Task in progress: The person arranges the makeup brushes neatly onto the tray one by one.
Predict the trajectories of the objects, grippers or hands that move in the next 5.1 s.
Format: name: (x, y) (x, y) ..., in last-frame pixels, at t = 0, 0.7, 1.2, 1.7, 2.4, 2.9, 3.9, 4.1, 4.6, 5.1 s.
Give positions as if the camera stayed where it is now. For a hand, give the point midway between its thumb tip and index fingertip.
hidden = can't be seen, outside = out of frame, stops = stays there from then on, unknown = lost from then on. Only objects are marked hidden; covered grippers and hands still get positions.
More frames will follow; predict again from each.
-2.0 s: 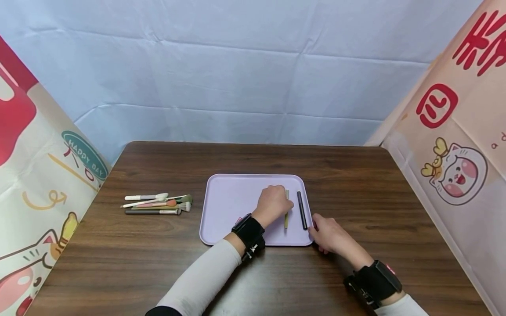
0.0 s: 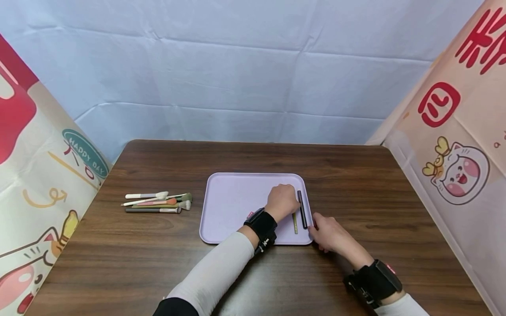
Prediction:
left hand: (299, 205) (297, 201) (279, 195) (261, 194) (231, 193) (213, 196) (178, 206) (174, 211) (167, 214) (166, 217)

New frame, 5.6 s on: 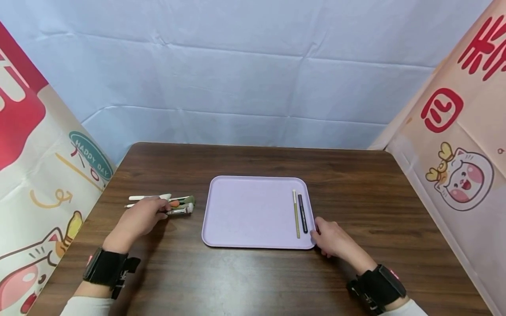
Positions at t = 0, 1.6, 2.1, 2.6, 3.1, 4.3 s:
dark gray makeup brush with silver ferrule: (166, 213) (206, 207) (222, 208) (240, 207) (256, 209) (282, 211)
left hand: (174, 215) (216, 204) (232, 202) (247, 201) (261, 204) (286, 207)

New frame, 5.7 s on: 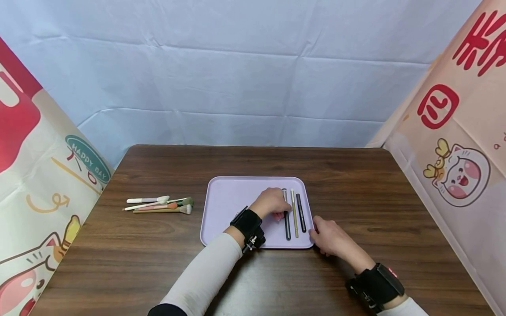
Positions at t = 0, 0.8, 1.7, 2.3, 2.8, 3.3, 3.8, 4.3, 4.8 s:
left hand: (292, 212) (292, 211) (290, 209) (285, 205) (276, 205) (266, 200) (248, 198) (231, 199) (212, 203)

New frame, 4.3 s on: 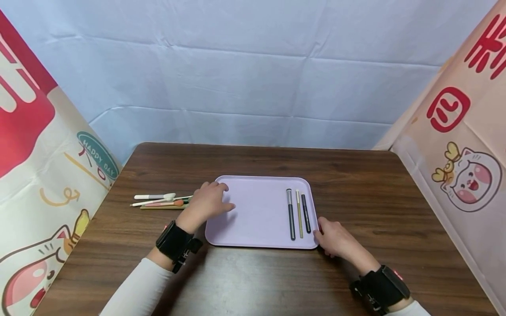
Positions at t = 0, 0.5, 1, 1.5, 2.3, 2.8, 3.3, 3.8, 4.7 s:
large gold makeup brush with pale bristles: (169, 207) (169, 207) (169, 207) (169, 207) (169, 207) (168, 207) (170, 208) (169, 209) (180, 204)
left hand: (236, 198) (217, 202) (203, 201) (191, 209) (184, 212) (182, 210) (180, 213) (180, 215) (192, 208)

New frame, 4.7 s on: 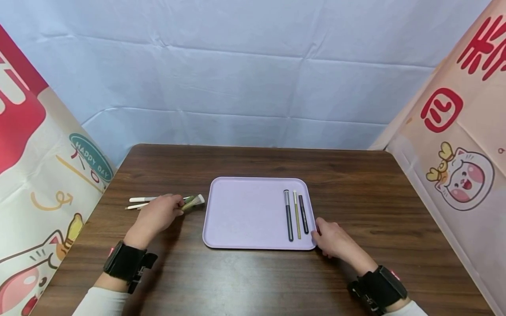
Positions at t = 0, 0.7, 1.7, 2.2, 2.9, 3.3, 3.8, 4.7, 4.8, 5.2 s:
large gold makeup brush with pale bristles: (179, 210) (194, 208) (214, 207) (228, 209) (245, 209) (253, 210) (265, 213) (276, 213) stops
left hand: (189, 210) (202, 206) (223, 205) (236, 203) (251, 203) (259, 205) (269, 208) (282, 208) stops

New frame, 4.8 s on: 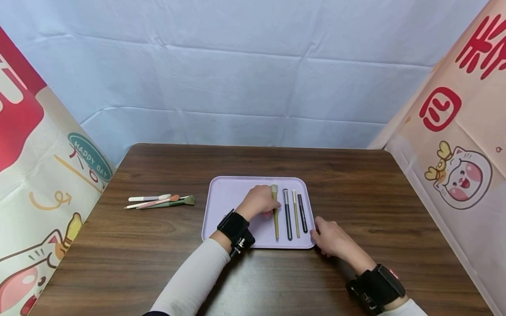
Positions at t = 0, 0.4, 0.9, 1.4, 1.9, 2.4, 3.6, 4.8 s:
left hand: (281, 208) (283, 208) (283, 210) (282, 210) (282, 210) (283, 209) (276, 198) (259, 201)

